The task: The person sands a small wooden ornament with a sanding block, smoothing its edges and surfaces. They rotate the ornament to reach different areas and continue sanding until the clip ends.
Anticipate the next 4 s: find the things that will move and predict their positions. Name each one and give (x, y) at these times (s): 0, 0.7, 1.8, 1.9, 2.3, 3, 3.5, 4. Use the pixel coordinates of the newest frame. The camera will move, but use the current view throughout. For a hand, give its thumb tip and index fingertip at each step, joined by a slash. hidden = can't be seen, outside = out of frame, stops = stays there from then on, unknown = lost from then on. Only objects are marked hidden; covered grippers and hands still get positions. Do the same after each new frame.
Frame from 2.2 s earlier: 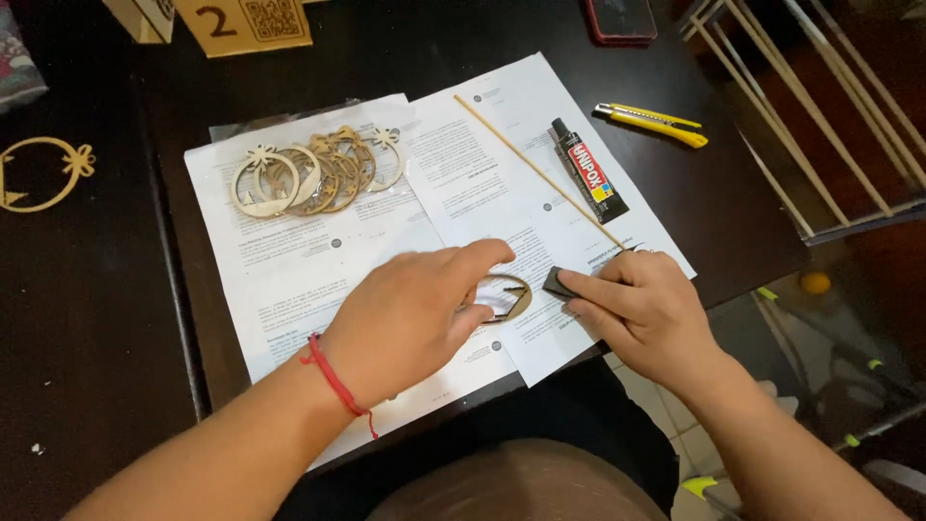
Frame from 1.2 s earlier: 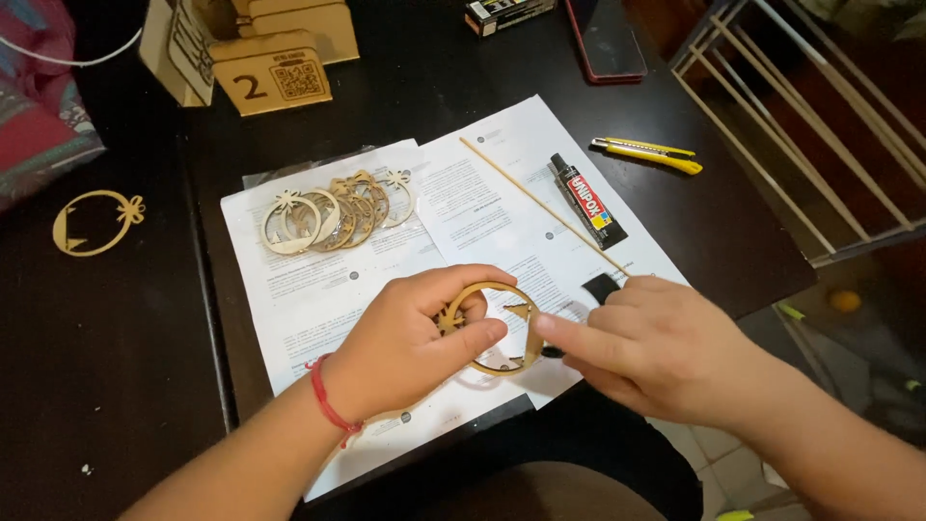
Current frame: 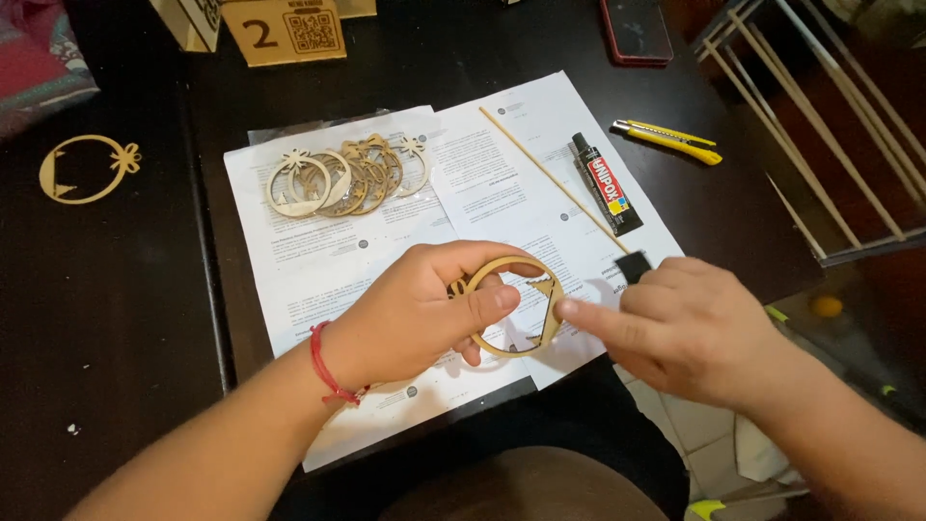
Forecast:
wooden ring ornament with bow: (512, 305) (487, 314) (489, 303) stops
dark sandpaper strip: (631, 269) (590, 283) (525, 289) (513, 281) (499, 275) (516, 277) (493, 263) (462, 297)
left hand: (519, 291)/(544, 275) (501, 310)/(506, 267) (523, 420)/(519, 319) (522, 420)/(518, 320) (523, 412)/(517, 323) (525, 409)/(516, 325) (535, 426)/(511, 325) (541, 432)/(510, 320)
right hand: (602, 331)/(566, 308) (641, 295)/(598, 285) (548, 315)/(522, 293) (546, 301)/(512, 283) (527, 293)/(502, 280) (550, 297)/(515, 283) (537, 273)/(496, 270) (507, 311)/(464, 296)

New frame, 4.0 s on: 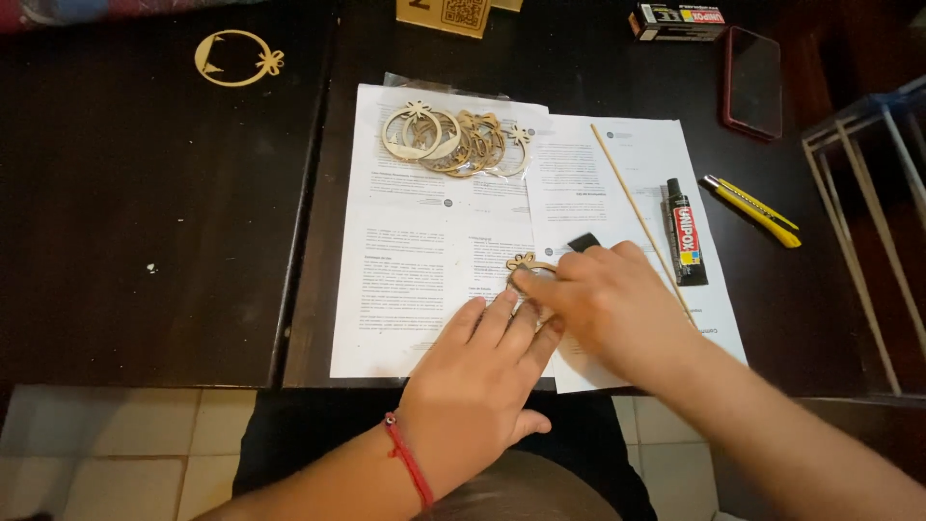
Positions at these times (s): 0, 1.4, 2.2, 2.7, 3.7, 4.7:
dark sandpaper strip: (518, 281) (516, 269) (585, 243) (532, 259) (525, 261) (585, 308)
left hand: (547, 431)/(559, 315) (538, 424)/(558, 319) (531, 416)/(560, 315) (530, 413)/(559, 319) (527, 407)/(561, 317) (539, 405)/(568, 310)
right hand: (554, 309)/(521, 280) (545, 305)/(519, 276) (544, 305)/(521, 275) (559, 292)/(533, 265) (556, 301)/(529, 265) (642, 329)/(590, 312)

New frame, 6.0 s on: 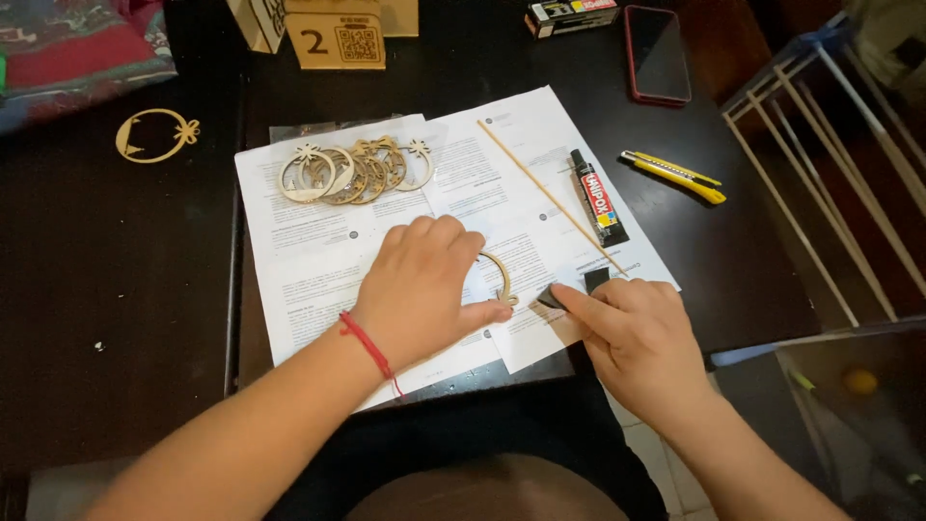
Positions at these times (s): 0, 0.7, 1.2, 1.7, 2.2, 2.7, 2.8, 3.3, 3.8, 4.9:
dark sandpaper strip: (553, 297) (510, 295) (502, 269) (487, 254) (480, 258) (500, 209) (495, 203) (488, 199) (501, 195) (489, 197)
left hand: (503, 315)/(473, 248) (510, 411)/(511, 307) (512, 411)/(507, 310) (516, 408)/(505, 312) (515, 411)/(507, 310) (521, 407)/(512, 310) (519, 408)/(513, 310) (518, 404)/(510, 310) (519, 402)/(505, 315) (518, 404)/(502, 322)
right hand: (580, 313)/(560, 294) (527, 319)/(516, 294) (536, 296)/(510, 267) (522, 282)/(495, 252) (503, 265)/(487, 258) (504, 258)/(482, 260) (495, 255)/(478, 257) (486, 260)/(463, 253) (503, 253)/(489, 256) (490, 253)/(468, 248)

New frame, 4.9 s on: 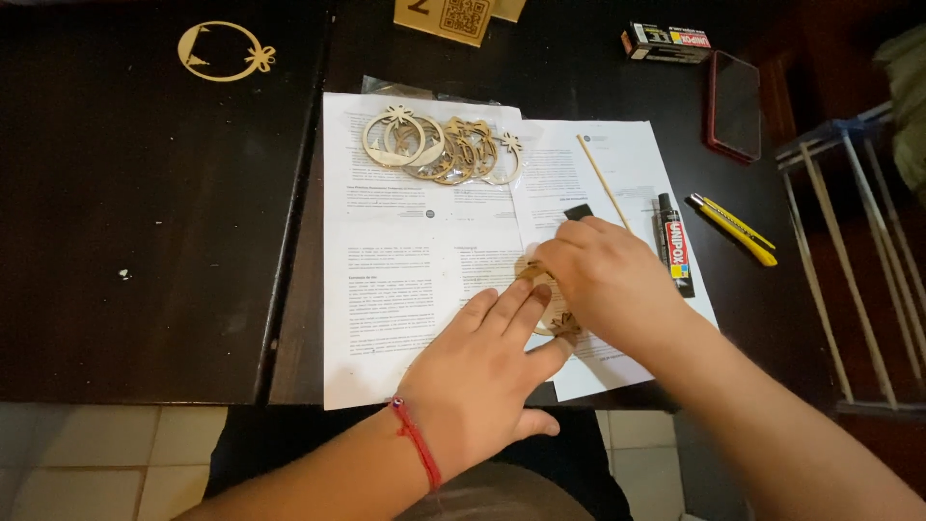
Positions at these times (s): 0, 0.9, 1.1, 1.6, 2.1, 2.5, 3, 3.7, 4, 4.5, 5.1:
dark sandpaper strip: (577, 214) (559, 251) (562, 246) (565, 247) (548, 251) (563, 246) (561, 248) (539, 255) (542, 257) (662, 260) (620, 286)
left hand: (556, 428)/(558, 342) (557, 429)/(575, 327) (557, 425)/(571, 330) (557, 427)/(575, 331) (557, 427)/(566, 334) (557, 426)/(572, 332) (557, 427)/(574, 333) (558, 426)/(568, 334) (560, 425)/(571, 333) (566, 403)/(568, 329) (572, 335)/(557, 263)
right hand: (561, 270)/(539, 258) (544, 262)/(544, 273) (546, 258)/(545, 267) (553, 256)/(550, 266) (536, 260)/(536, 269) (552, 254)/(548, 264) (556, 258)/(547, 266) (538, 264)/(526, 271) (534, 263)/(528, 270) (648, 263)/(646, 237) (599, 293)/(603, 269)

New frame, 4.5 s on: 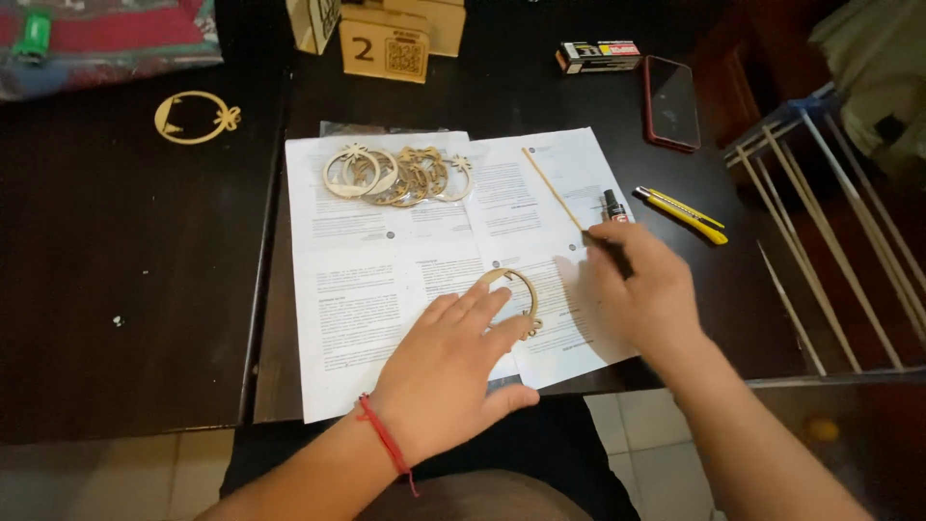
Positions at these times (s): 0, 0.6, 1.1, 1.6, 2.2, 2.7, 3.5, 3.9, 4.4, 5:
wooden ring ornament with bow: (509, 300) (515, 300) (521, 182) (521, 116) (485, 142) (464, 162) (437, 142) (433, 147) (468, 123) (487, 126)
dark sandpaper strip: (612, 253) (578, 282) (590, 265) (605, 244) (605, 244) (605, 244) (605, 244) (514, 214) (461, 226) (479, 221)
left hand: (532, 395)/(527, 326) (530, 331)/(510, 267) (523, 155)/(522, 150) (521, 173)/(542, 136) (452, 127)/(455, 95) (446, 132)/(436, 127) (442, 113)/(449, 79) (372, 103)/(468, 101) (445, 115)/(487, 109) (472, 124)/(501, 121)
right hand: (598, 258)/(596, 234) (558, 292)/(562, 269) (583, 234)/(567, 174) (574, 96)/(521, 46) (512, 146)/(472, 128) (483, 158)/(441, 148) (603, 234)/(629, 240) (547, 172)/(542, 187) (482, 181)/(504, 213) (493, 169)/(504, 197)

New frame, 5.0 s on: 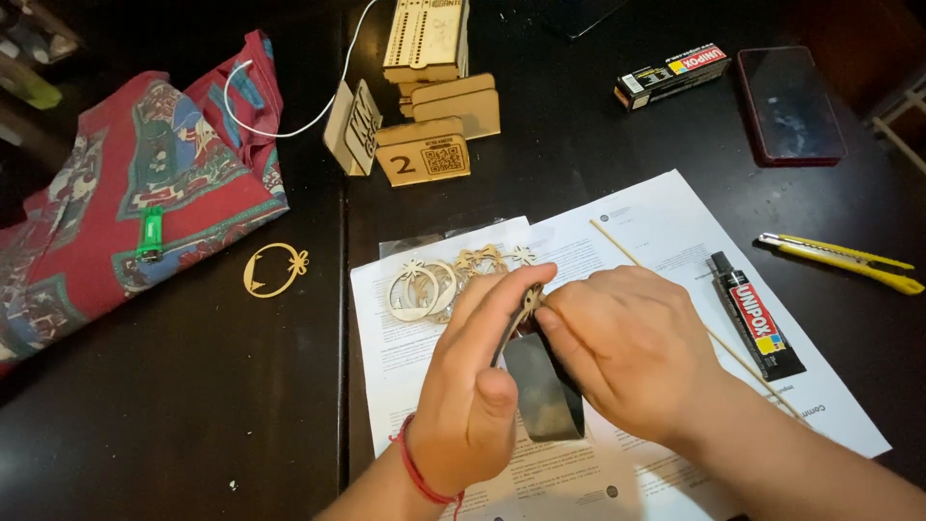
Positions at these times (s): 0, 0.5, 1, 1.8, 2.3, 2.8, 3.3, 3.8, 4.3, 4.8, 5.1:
wooden ring ornament with bow: (521, 318) (510, 328) (519, 333) (486, 362) (425, 319) (460, 354) (484, 365) (486, 345) (505, 337) (522, 335) (511, 331)
dark sandpaper strip: (544, 388) (534, 387) (538, 395) (532, 413) (536, 469) (543, 437) (567, 443) (558, 418) (559, 413) (565, 411) (574, 400)
left hand: (487, 382)/(546, 269) (466, 395)/(524, 277) (479, 387)/(533, 277) (434, 436)/(502, 297) (314, 341)/(443, 239) (400, 434)/(486, 275) (449, 442)/(509, 293) (438, 396)/(504, 275) (465, 370)/(521, 270) (477, 354)/(545, 276) (476, 322)/(539, 265)
right hand: (550, 315)/(572, 336) (533, 318)/(580, 353) (542, 311)/(563, 348) (528, 339)/(541, 365) (528, 414)/(500, 429) (514, 346)/(522, 368) (517, 353)/(541, 375) (518, 337)/(540, 355) (534, 326)/(554, 345) (539, 316)/(546, 338) (558, 310)/(548, 322)

